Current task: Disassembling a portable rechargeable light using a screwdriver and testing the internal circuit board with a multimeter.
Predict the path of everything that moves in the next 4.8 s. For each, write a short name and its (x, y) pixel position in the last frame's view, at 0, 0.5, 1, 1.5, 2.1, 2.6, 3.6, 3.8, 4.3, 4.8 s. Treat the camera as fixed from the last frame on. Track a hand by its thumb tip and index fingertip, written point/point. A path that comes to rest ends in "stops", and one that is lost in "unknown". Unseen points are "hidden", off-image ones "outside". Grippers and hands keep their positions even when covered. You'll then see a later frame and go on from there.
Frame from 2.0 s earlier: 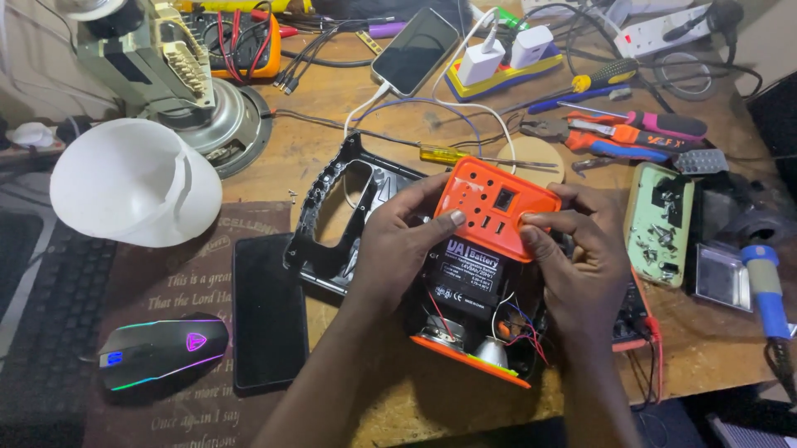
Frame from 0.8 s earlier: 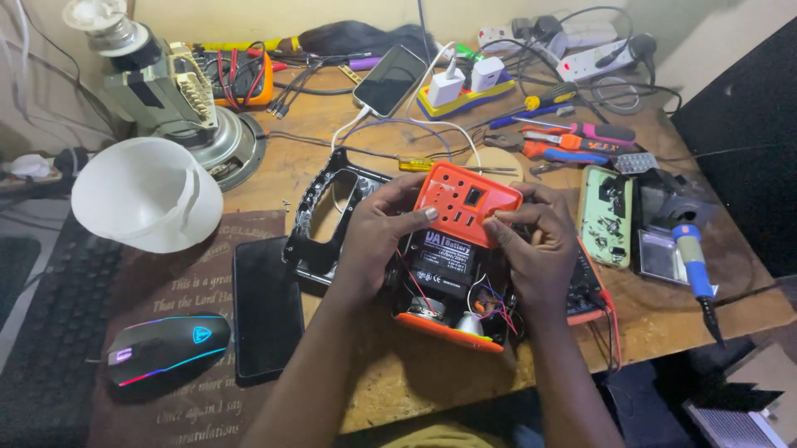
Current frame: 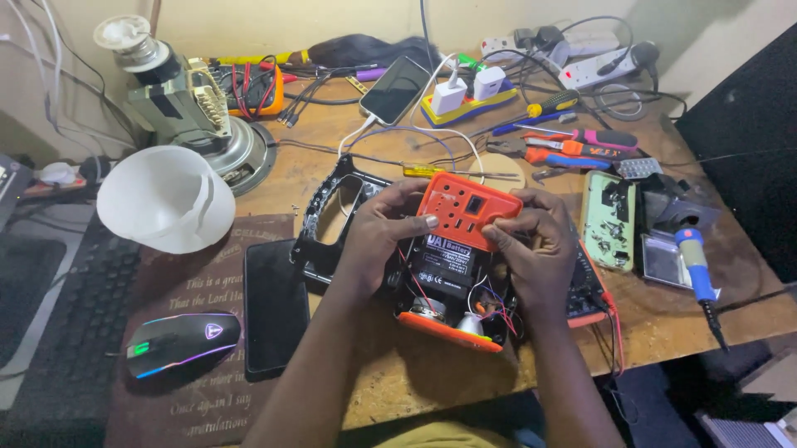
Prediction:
orange panel with green circuit board: (470, 212) (469, 210) (467, 206) (467, 204) (458, 220) (452, 237) stops
left hand: (438, 222)/(433, 184) (440, 218)/(435, 182) (440, 216)/(435, 181) (434, 212)/(431, 178) (417, 224)/(414, 192) (410, 222)/(416, 200) (427, 246)/(437, 239) (426, 241)/(439, 234) (426, 253)/(448, 242) (433, 246)/(438, 237)
right hand: (483, 227)/(502, 220) (493, 218)/(496, 212) (485, 217)/(498, 207) (489, 212)/(494, 202) (492, 244)/(503, 220) (519, 270)/(491, 254) (470, 258)/(466, 243) (470, 258)/(466, 244) (471, 256)/(465, 229) (471, 251)/(464, 240)

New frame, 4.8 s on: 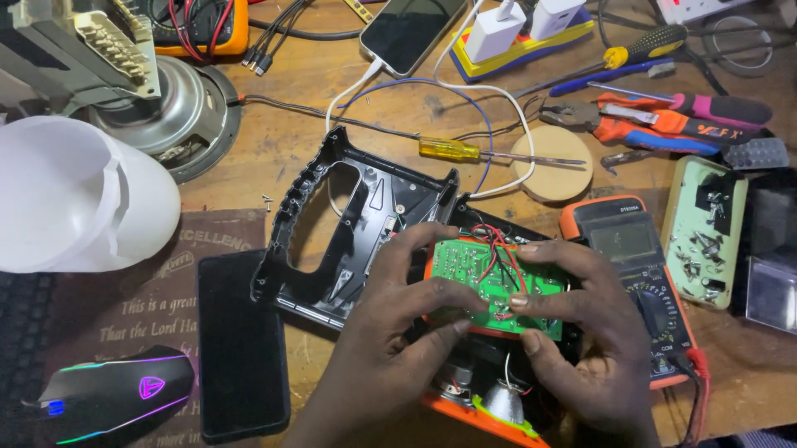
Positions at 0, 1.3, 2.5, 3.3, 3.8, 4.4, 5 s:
orange and grey multimeter: (633, 284) (633, 284) (633, 284) (633, 284) (643, 306) (648, 321) (673, 362)
left hand: (467, 324)/(477, 313) (477, 325)/(505, 329) (474, 325)/(469, 263) (446, 315)/(440, 250) (419, 298)/(426, 266) outside outside/(570, 424)
right hand: (527, 329)/(517, 307) (534, 334)/(518, 316) (537, 337)/(522, 305) (670, 324)/(656, 304) (677, 412)/(740, 348) (722, 440)/(685, 412) outside/(628, 447)

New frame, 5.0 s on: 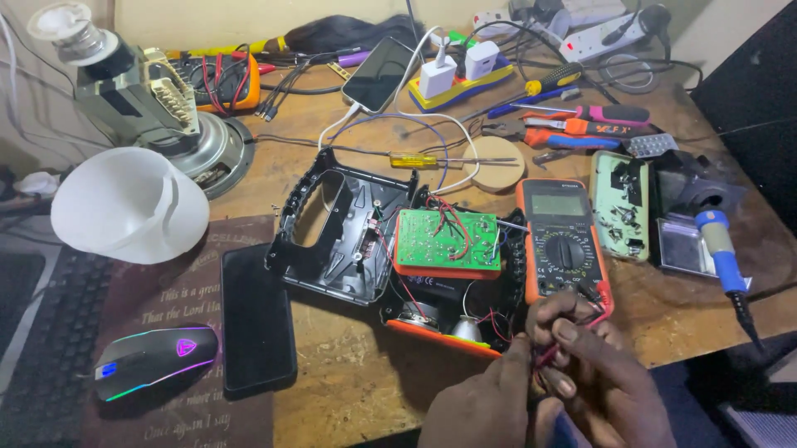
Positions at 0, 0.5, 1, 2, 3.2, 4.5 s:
red test probe with lead: (550, 353) (543, 339) (574, 359) (523, 356) (588, 259) (608, 283)
black test probe with lead: (545, 361) (499, 321) (564, 354) (326, 283) (393, 290) (371, 301)
left hand: (558, 397)/(517, 334) (535, 324)/(531, 306) (572, 424)/(578, 441) (345, 297)/(388, 293) (458, 317)/(474, 305) (382, 309)/(382, 278)
right hand: (560, 329)/(546, 323) (529, 416)/(508, 357) (647, 283)/(616, 283) (514, 371)/(497, 349) (592, 277)/(549, 262) (568, 267)/(570, 250)

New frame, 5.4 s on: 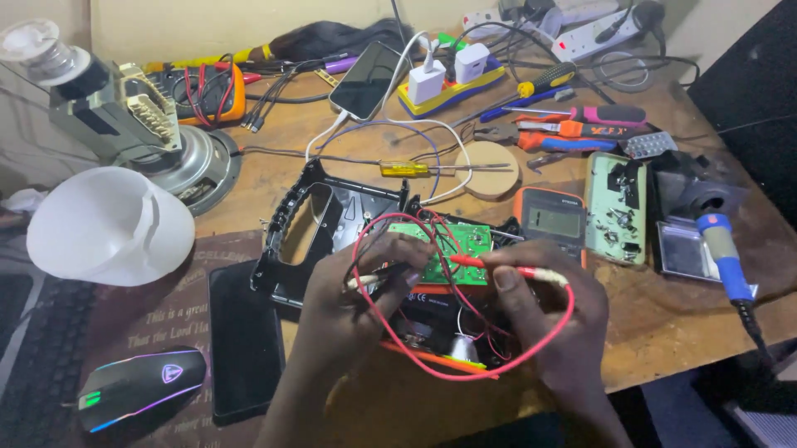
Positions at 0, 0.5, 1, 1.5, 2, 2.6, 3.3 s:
red test probe with lead: (496, 266) (511, 276) (504, 280) (503, 282) (549, 244) (544, 257) (519, 262)
black test probe with lead: (380, 276) (385, 274) (384, 276) (390, 277) (307, 274) (308, 263) (309, 261)
left hand: (416, 273)/(420, 275) (417, 266)/(420, 266) (420, 270)/(423, 267) (424, 273)/(424, 268) (367, 275)/(379, 275) (322, 248)/(355, 213) (354, 250)/(342, 232)
right hand: (501, 269)/(487, 264) (519, 274)/(507, 277) (513, 279)/(500, 279) (511, 280)/(500, 279) (546, 262)/(543, 233) (540, 267)/(538, 257) (491, 263)/(490, 249)

